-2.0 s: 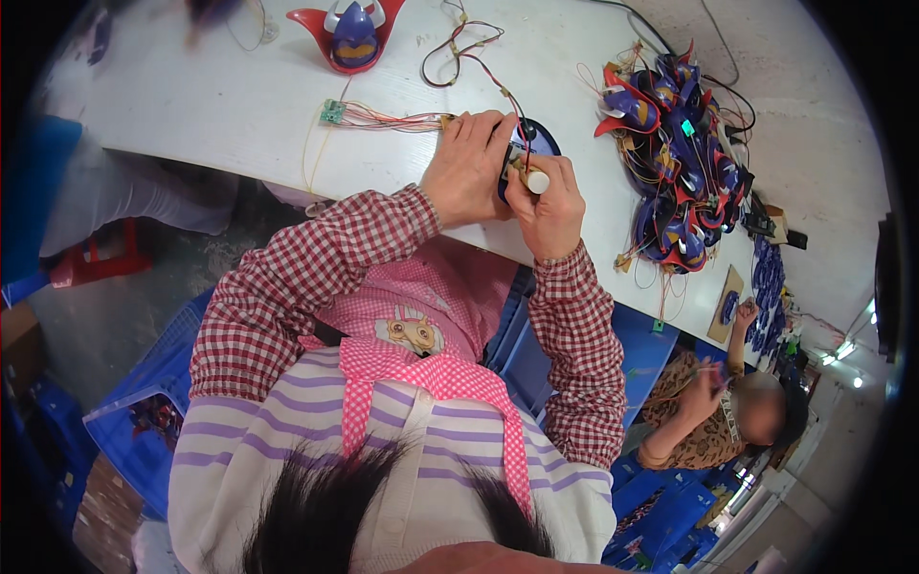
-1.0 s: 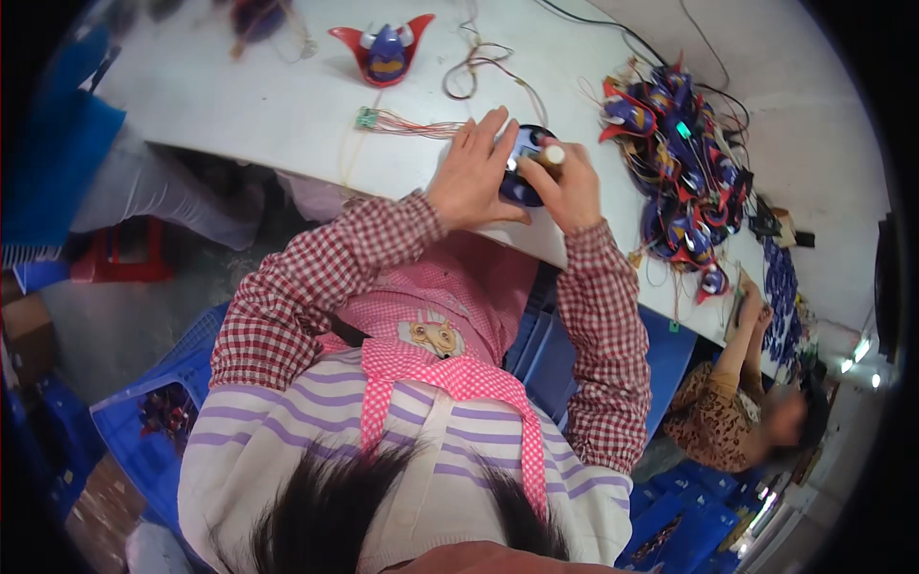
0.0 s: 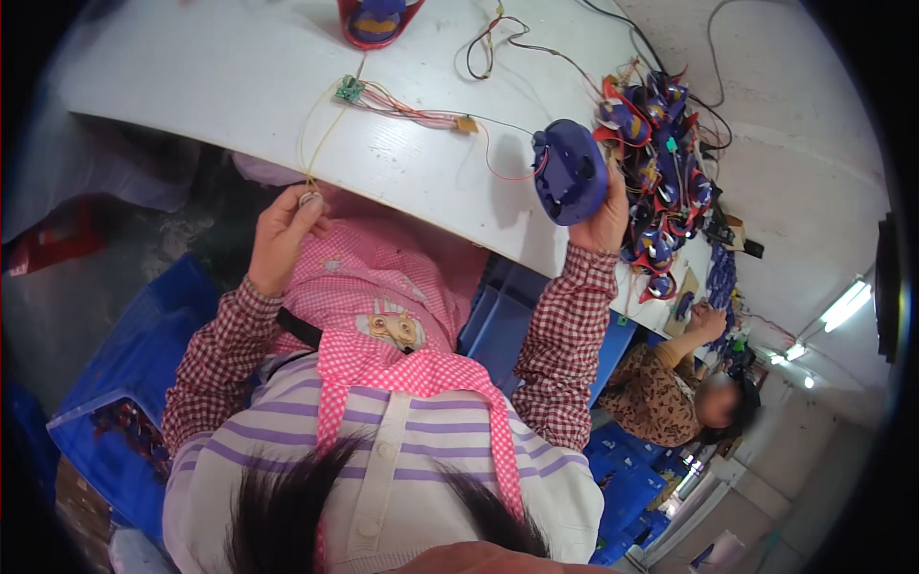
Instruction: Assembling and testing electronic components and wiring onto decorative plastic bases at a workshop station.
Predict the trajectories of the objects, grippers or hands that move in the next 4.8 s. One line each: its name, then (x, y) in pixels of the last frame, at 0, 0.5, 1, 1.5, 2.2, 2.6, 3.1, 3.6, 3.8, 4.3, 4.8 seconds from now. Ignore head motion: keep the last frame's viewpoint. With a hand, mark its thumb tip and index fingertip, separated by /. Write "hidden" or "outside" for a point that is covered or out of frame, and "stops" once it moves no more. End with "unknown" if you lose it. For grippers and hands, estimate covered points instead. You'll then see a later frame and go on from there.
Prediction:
round purple plastic base: (569, 172) (565, 181) (540, 175) (539, 156) stops
wire harness with green circuit board: (395, 109) (404, 113) (368, 102) (362, 107) (382, 116) (379, 121) (387, 121) (383, 118) (384, 119) (362, 129) (344, 126)
left hand: (316, 204)/(326, 194) (304, 200)/(296, 176) (495, 150)/(504, 136) (441, 205)/(451, 195) (341, 80)/(344, 57) (343, 84)/(342, 70) (346, 86)/(350, 71) (335, 86)/(336, 70) (266, 144)/(263, 120) (338, 196)/(345, 189) (359, 181)/(359, 185)
right hand: (611, 174)/(601, 156) (596, 173)/(583, 149) (574, 159)/(564, 152) (584, 153)/(580, 152) (455, 203)/(463, 182) (436, 159)/(446, 143) (445, 164)/(454, 150) (437, 165)/(447, 151) (437, 165)/(447, 152) (405, 190)/(417, 172) (379, 211)/(384, 184)

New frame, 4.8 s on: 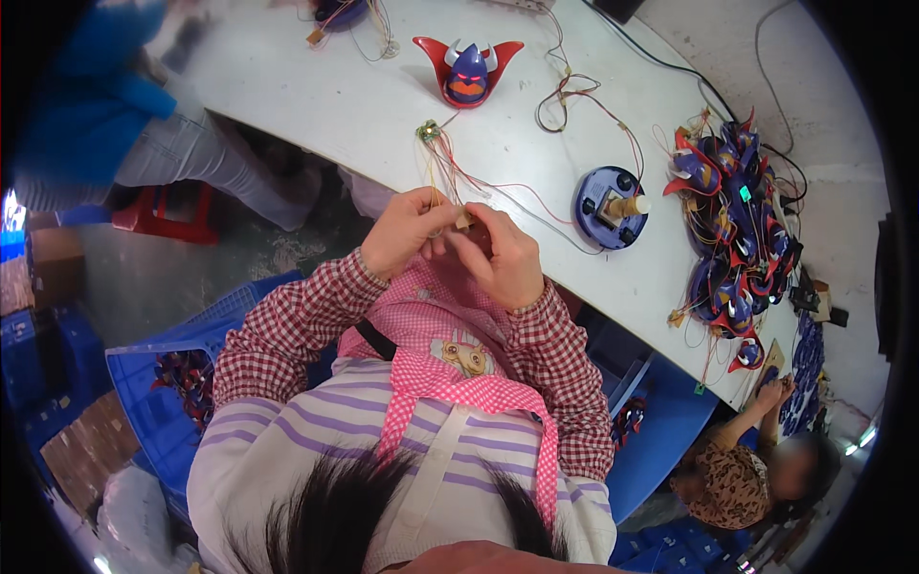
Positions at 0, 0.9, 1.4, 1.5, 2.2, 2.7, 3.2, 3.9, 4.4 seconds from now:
wire harness with green circuit board: (445, 168) (450, 157) (450, 152) (449, 151) (455, 143) (457, 154) (457, 154) (457, 154) (488, 181)
wired power test plug with handle: (623, 207) (623, 207) (623, 207) (623, 207) (623, 207) (628, 200) (646, 207) (646, 165) (646, 165)
left hand: (453, 212)/(453, 216) (468, 201)/(465, 206) (474, 195)/(470, 204) (472, 195)/(471, 204) (477, 175)/(462, 185) (592, 230)/(613, 158) (592, 235)/(603, 160) (475, 100)/(443, 56) (491, 92)/(491, 71)
right hand: (466, 238)/(471, 214) (487, 218)/(487, 206) (491, 216)/(490, 205) (491, 215)/(490, 206) (505, 224)/(513, 209) (620, 200)/(636, 187) (636, 195)/(647, 193) (481, 152)/(483, 125) (491, 150)/(497, 135)

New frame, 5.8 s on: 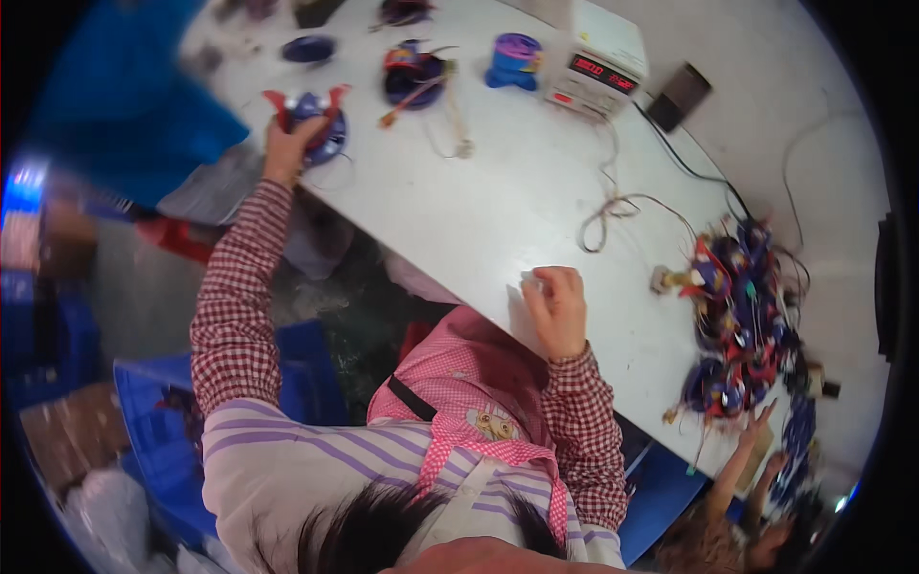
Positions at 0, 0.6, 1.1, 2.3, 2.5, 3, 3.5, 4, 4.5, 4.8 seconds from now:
round purple plastic base: (322, 141) (296, 77) (296, 77) hidden hidden hidden hidden hidden hidden hidden
round purple plastic base: hidden hidden hidden (766, 309) (797, 323) (854, 421) (754, 455) (616, 311) (627, 301) (627, 301)
purple horned toy head with red collar: hidden hidden (774, 293) (787, 304) (805, 316) (826, 305) (716, 386) (518, 154) (537, 200) (525, 197)
wire harness with tan circuit boards: hidden hidden hidden hidden hidden (792, 381) (668, 489) (523, 278) stops
left hand: (315, 126)/(300, 113) (318, 101)/(313, 90) (759, 309)/(766, 285) (772, 314)/(795, 284) (788, 324)/(815, 293) (803, 311)/(832, 288) (677, 364)/(749, 369) (493, 186)/(520, 199) (517, 212)/(559, 210) (594, 280)/(591, 250)
right hand: (520, 285)/(529, 269) (662, 393)/(676, 382) (735, 413)/(738, 405) (774, 302)/(772, 298) (802, 311)/(799, 307) (846, 443)/(845, 430) (764, 441)/(772, 428) (639, 308)/(635, 300) (667, 280)/(687, 270) (662, 265)/(673, 255)

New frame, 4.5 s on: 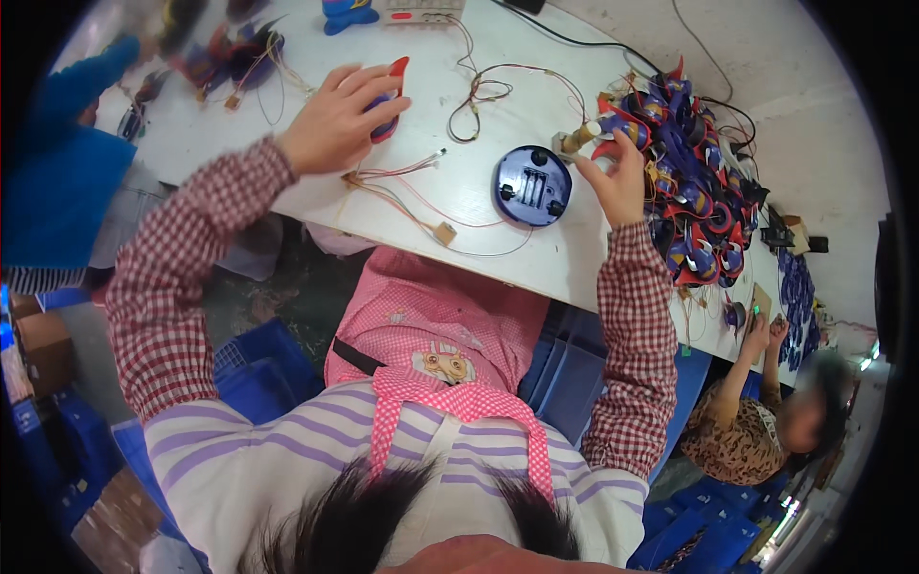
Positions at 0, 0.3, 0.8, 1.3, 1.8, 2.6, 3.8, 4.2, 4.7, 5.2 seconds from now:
wired power test plug with handle: (574, 141) (581, 130) (546, 176) (533, 185) stops
wire harness with tan circuit boards: (395, 194) (395, 194) (395, 194) (395, 194) (381, 193) (389, 194) (388, 194) (383, 198) (373, 199) (377, 192)
left hand: (371, 130)/(409, 111) (484, 172)/(475, 144) (502, 163)/(500, 148) (501, 163)/(501, 151) (436, 226)/(431, 215) (347, 188)/(359, 165) (367, 257)/(354, 235) (376, 270)/(393, 271) (418, 228)/(429, 240) (419, 231)/(423, 252)
right hand: (581, 155)/(603, 139) (566, 137)/(578, 126) (540, 182)/(552, 164) (528, 189)/(537, 174) (507, 222)/(513, 205) (448, 242)/(449, 225) (453, 228)/(452, 221) (455, 222)/(454, 216) (442, 239)/(439, 229) (440, 253)/(434, 242)

